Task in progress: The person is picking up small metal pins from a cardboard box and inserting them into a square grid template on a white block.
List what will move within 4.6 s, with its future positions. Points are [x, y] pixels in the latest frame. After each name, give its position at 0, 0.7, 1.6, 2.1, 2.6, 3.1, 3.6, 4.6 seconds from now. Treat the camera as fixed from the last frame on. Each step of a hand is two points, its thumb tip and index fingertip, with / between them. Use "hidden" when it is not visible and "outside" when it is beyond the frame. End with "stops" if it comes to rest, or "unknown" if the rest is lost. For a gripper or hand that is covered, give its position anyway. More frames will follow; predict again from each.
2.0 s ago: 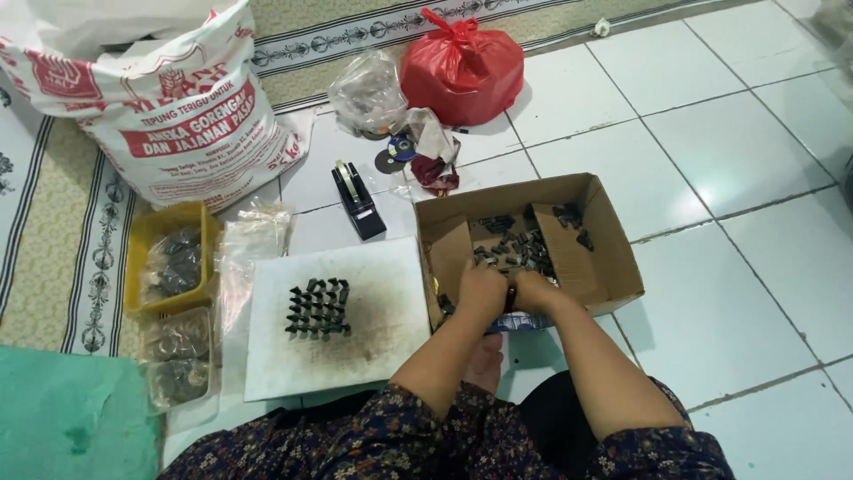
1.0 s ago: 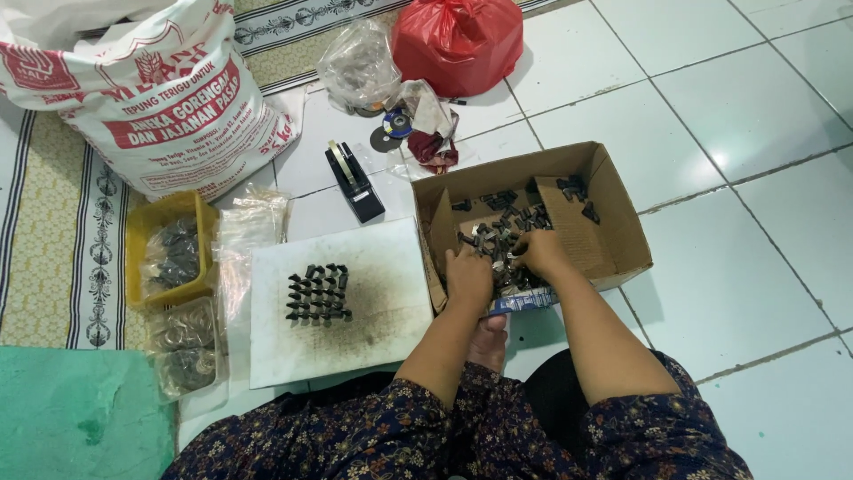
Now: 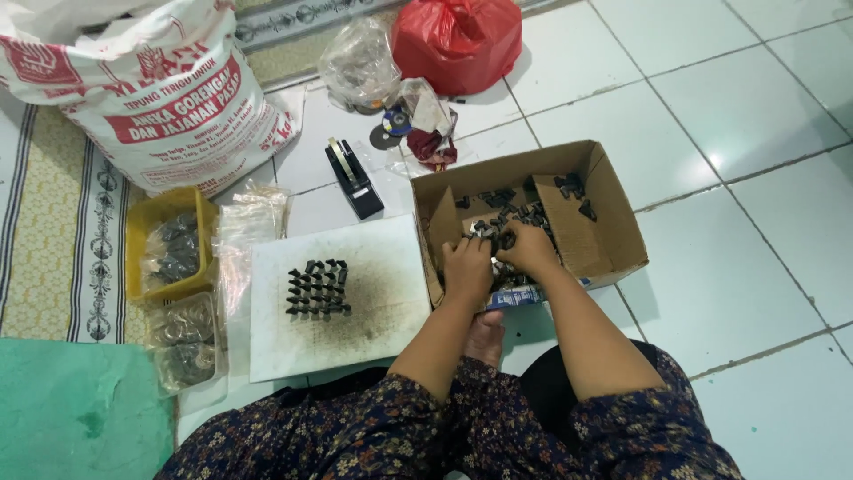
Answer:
small dark metal pin: hidden [502, 266] [496, 272] [489, 271] [438, 306] [417, 353] [415, 357] [365, 324]
short dark metal piece: [504, 240] [522, 252] [513, 266] [518, 255] [449, 312] [421, 356] [422, 358] [381, 317]
left hand: [482, 256]/[486, 247] [509, 273]/[506, 268] [499, 279]/[498, 276] [493, 277]/[490, 268] [438, 315]/[439, 307] [412, 364]/[410, 349] [410, 365]/[410, 358] [366, 329]/[364, 325]
right hand: [501, 254]/[508, 236] [513, 265]/[515, 259] [508, 263]/[507, 266] [515, 254]/[515, 251] [447, 311]/[447, 300] [421, 360]/[418, 343] [420, 362]/[420, 347] [379, 324]/[382, 310]

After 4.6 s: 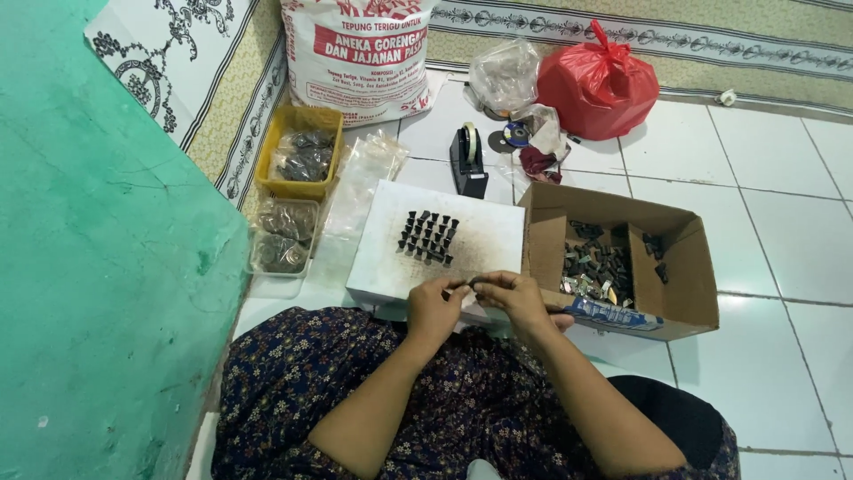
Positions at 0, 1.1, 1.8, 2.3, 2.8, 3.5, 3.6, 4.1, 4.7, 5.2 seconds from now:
small dark metal pin: [457, 284] hidden [466, 257] stops
small dark metal pin: hidden hidden hidden hidden [588, 248] [585, 272] [584, 274] [562, 273] [530, 296] [517, 310]
short dark metal piece: [476, 283] [499, 247] [602, 238] [606, 244] [609, 250] [596, 272] [595, 276] [602, 263] [547, 298] [532, 309]
left hand: [462, 287]/[458, 283] [484, 266]/[491, 253] [587, 246]/[588, 242] [575, 244]/[581, 243] [590, 252]/[591, 245] [592, 280]/[592, 277] [593, 283]/[592, 280] [581, 286]/[570, 274] [539, 304]/[533, 296] [526, 315]/[524, 308]
right hand: [474, 288]/[477, 278] [491, 256]/[488, 232] [607, 248]/[605, 234] [599, 251]/[599, 243] [601, 253]/[602, 249] [597, 268]/[591, 271] [596, 271]/[588, 274] [600, 266]/[594, 265] [544, 294]/[545, 294] [532, 308]/[535, 310]

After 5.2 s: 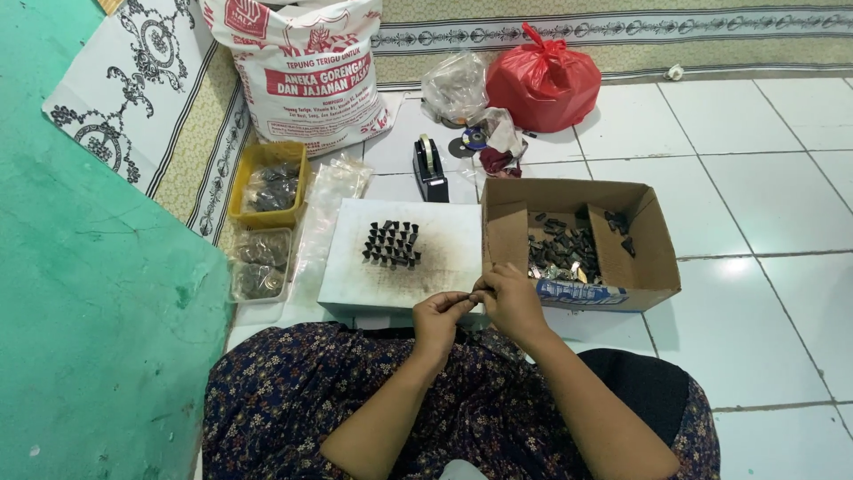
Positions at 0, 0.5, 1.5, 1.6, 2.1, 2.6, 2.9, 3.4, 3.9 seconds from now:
small dark metal pin: [468, 297] [467, 300] [407, 245] [409, 241] [418, 239] [427, 238] stops
short dark metal piece: [480, 295] [476, 301] [430, 241] [424, 241] [429, 239] [568, 208] [563, 218] [562, 217] [537, 230]
left hand: [473, 301]/[473, 295] [468, 303]/[468, 298] [406, 260]/[411, 245] [407, 257]/[411, 239] [411, 252]/[420, 237] [534, 234]/[539, 224] [551, 227]/[552, 224] [553, 225]/[555, 212] [528, 237]/[524, 231]
right hand: [480, 294]/[482, 295] [472, 302]/[477, 301] [430, 248]/[431, 240] [428, 245]/[427, 238] [427, 245]/[423, 234] [565, 215]/[563, 205] [566, 222]/[563, 215] [561, 223]/[561, 225] [527, 236]/[534, 232]

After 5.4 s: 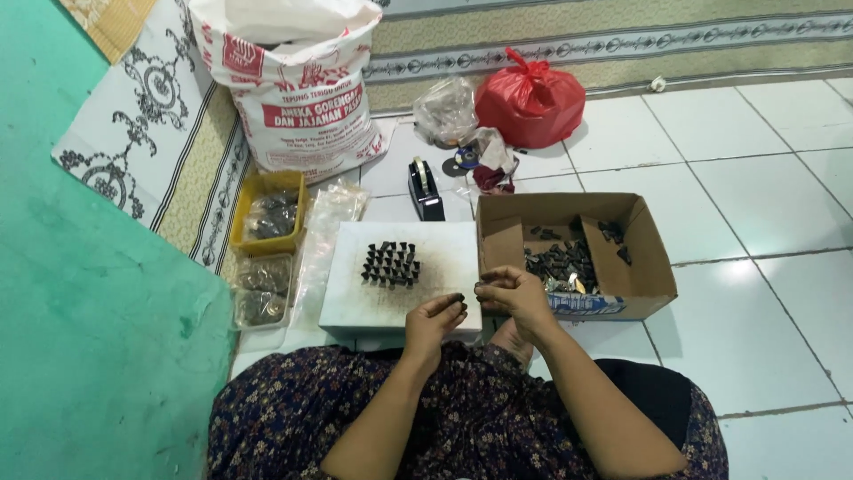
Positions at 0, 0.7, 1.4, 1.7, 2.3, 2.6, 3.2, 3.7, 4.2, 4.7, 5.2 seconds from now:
small dark metal pin: [457, 299] [459, 302] [464, 313] [462, 312] [426, 275] [409, 253] [416, 251] stops
small dark metal pin: hidden hidden hidden hidden hidden hidden hidden hidden hidden [533, 230] [536, 247]
short dark metal piece: [480, 285] [474, 297] [472, 313] [472, 313] [446, 273] [429, 251] [443, 237] [556, 229] [553, 230] [550, 231] [555, 247]
left hand: [461, 306]/[457, 298] [458, 306]/[456, 301] [461, 314]/[462, 310] [461, 313]/[460, 308] [432, 277]/[429, 278] [404, 257]/[413, 246] [421, 252]/[425, 243] [527, 244]/[526, 245] [532, 231]/[534, 230] [548, 233]/[536, 229] [553, 249]/[548, 242]
right hand: [476, 293]/[484, 276] [470, 303]/[464, 292] [474, 318]/[472, 307] [471, 316]/[471, 307] [447, 278]/[450, 269] [428, 254]/[427, 247] [442, 247]/[435, 233] [560, 235]/[558, 226] [553, 236]/[548, 226] [549, 241]/[553, 231] [558, 251]/[557, 251]

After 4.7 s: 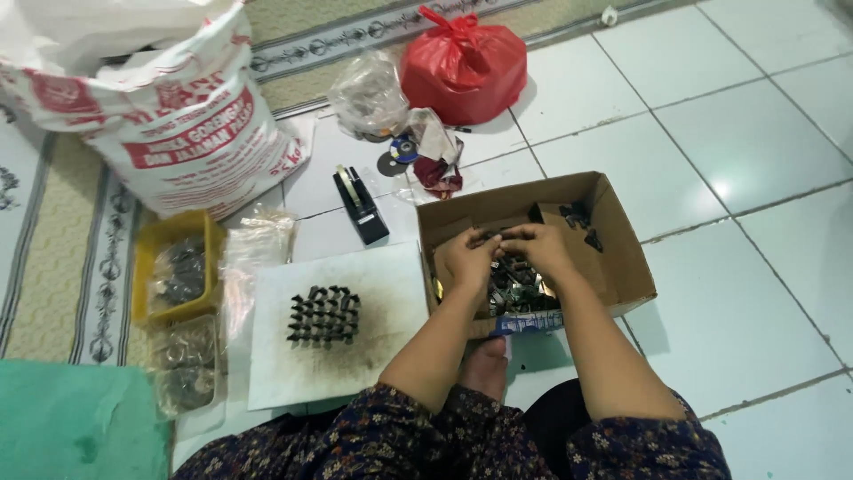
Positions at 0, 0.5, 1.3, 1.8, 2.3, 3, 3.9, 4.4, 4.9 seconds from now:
small dark metal pin: [482, 239] [486, 265] [462, 293] [416, 338] [415, 341] [424, 350] [385, 315] [354, 278] [355, 279]
short dark metal piece: [503, 236] [509, 256] [489, 280] [426, 336] [419, 350] [430, 351] [397, 310] [376, 271] [401, 261]
left hand: [500, 240]/[487, 235] [504, 267]/[497, 257] [475, 304]/[465, 291] [416, 350]/[415, 340] [412, 349]/[412, 343] [416, 356]/[417, 351] [381, 320]/[379, 316] [340, 296]/[347, 260] [378, 280]/[380, 249]
right hand: [503, 248]/[506, 234] [512, 261]/[513, 259] [496, 277]/[501, 273] [424, 349]/[425, 332] [425, 357]/[414, 351] [433, 354]/[431, 340] [396, 321]/[398, 307] [377, 277]/[373, 270] [399, 270]/[390, 257]

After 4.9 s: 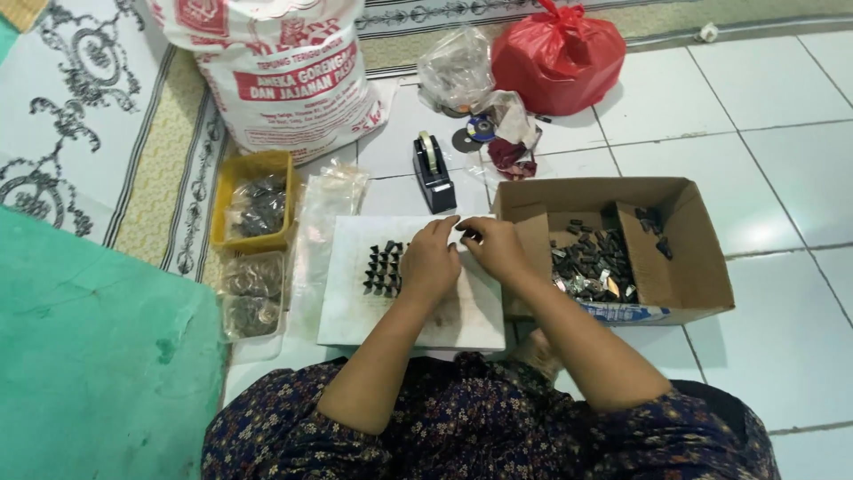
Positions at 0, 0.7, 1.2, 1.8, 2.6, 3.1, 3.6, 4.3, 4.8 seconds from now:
small dark metal pin: hidden hidden hidden hidden [548, 269] [471, 305] [456, 325] stops
short dark metal piece: [471, 235] hidden hidden [592, 237] [562, 263] [487, 299] [465, 326] stops
left hand: [450, 247]/[457, 218] [573, 259]/[576, 248] [562, 260]/[565, 254] [580, 246]/[582, 239] [553, 278]/[540, 266] [473, 313]/[471, 303] [458, 328]/[457, 321] [459, 337]/[454, 324] [459, 338]/[457, 325]
right hand: [466, 243]/[460, 229] [592, 252]/[588, 251] [593, 245]/[583, 247] [593, 243]/[599, 240] [560, 264]/[561, 258] [486, 303]/[489, 294] [467, 329]/[466, 324] stops

